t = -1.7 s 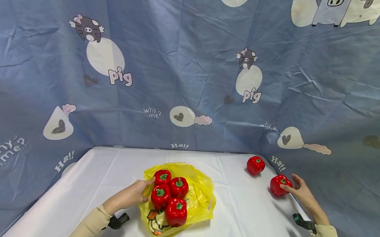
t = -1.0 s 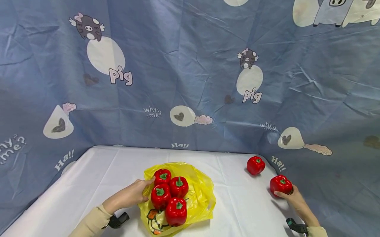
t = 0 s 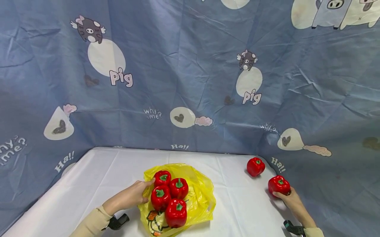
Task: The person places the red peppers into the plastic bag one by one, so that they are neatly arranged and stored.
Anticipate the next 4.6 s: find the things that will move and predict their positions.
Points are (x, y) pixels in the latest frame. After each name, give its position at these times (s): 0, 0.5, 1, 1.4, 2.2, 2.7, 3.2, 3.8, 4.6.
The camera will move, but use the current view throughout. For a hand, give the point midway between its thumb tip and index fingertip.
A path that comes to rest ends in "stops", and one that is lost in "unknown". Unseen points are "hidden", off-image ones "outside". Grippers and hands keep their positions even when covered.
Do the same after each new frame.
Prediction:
red bell pepper: (279, 186) (279, 184) (275, 180) (270, 176) (249, 174) (233, 174) (219, 178) (205, 185) (196, 199)
right hand: (277, 189) (276, 187) (272, 182) (266, 178) (246, 177) (229, 177) (215, 181) (202, 188) (193, 202)

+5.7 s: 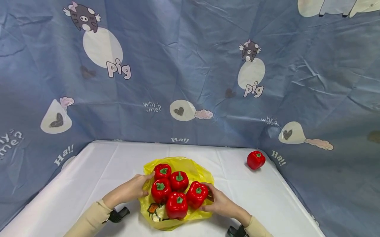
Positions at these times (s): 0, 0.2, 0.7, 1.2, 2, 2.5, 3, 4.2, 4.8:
right hand: (195, 195) (198, 194) (205, 187) (211, 184) (228, 172) (240, 167) (253, 163) (260, 164) (256, 165)

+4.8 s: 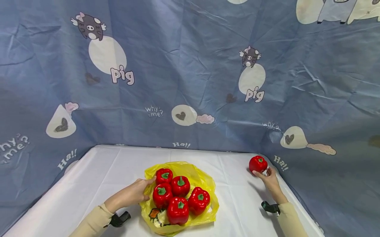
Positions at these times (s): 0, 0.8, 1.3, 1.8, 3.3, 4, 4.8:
red bell pepper: (258, 165) (257, 165) (257, 165) (258, 165) (248, 163) (235, 158) (217, 162)
right hand: (258, 170) (259, 169) (257, 168) (257, 168) (247, 165) (232, 161) (214, 165)

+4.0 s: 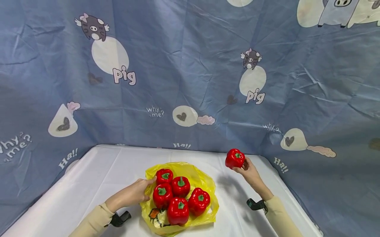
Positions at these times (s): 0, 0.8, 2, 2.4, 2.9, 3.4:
red bell pepper: (235, 159) (218, 163) (200, 175) (200, 178) stops
right hand: (232, 162) (214, 166) (198, 177) (198, 179) stops

